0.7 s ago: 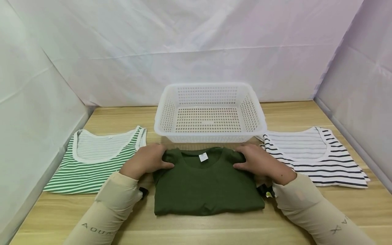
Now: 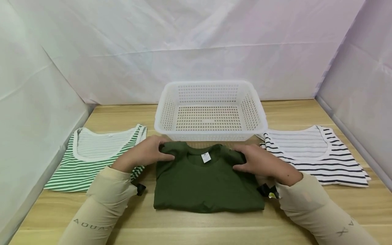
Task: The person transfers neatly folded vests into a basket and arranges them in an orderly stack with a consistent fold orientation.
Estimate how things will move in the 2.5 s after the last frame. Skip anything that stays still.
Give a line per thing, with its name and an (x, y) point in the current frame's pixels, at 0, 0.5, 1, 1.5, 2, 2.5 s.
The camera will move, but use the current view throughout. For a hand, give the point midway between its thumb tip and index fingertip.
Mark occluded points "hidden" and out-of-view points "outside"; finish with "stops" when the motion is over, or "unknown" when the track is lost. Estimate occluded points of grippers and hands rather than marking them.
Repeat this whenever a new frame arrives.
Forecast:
dark green folded top: (208, 179) (209, 179) (208, 179) (208, 182) (210, 177) (208, 157)
left hand: (173, 157) (165, 162) (174, 163) (172, 167) (173, 164) (166, 145)
right hand: (233, 165) (236, 167) (228, 164) (232, 170) (234, 161) (245, 146)

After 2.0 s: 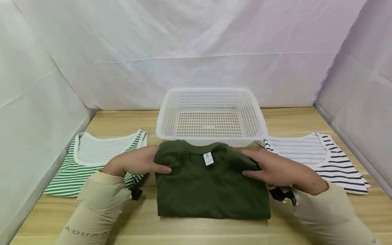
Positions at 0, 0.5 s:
dark green folded top: (211, 182) (210, 162)
left hand: (174, 169) (168, 150)
right hand: (235, 167) (246, 151)

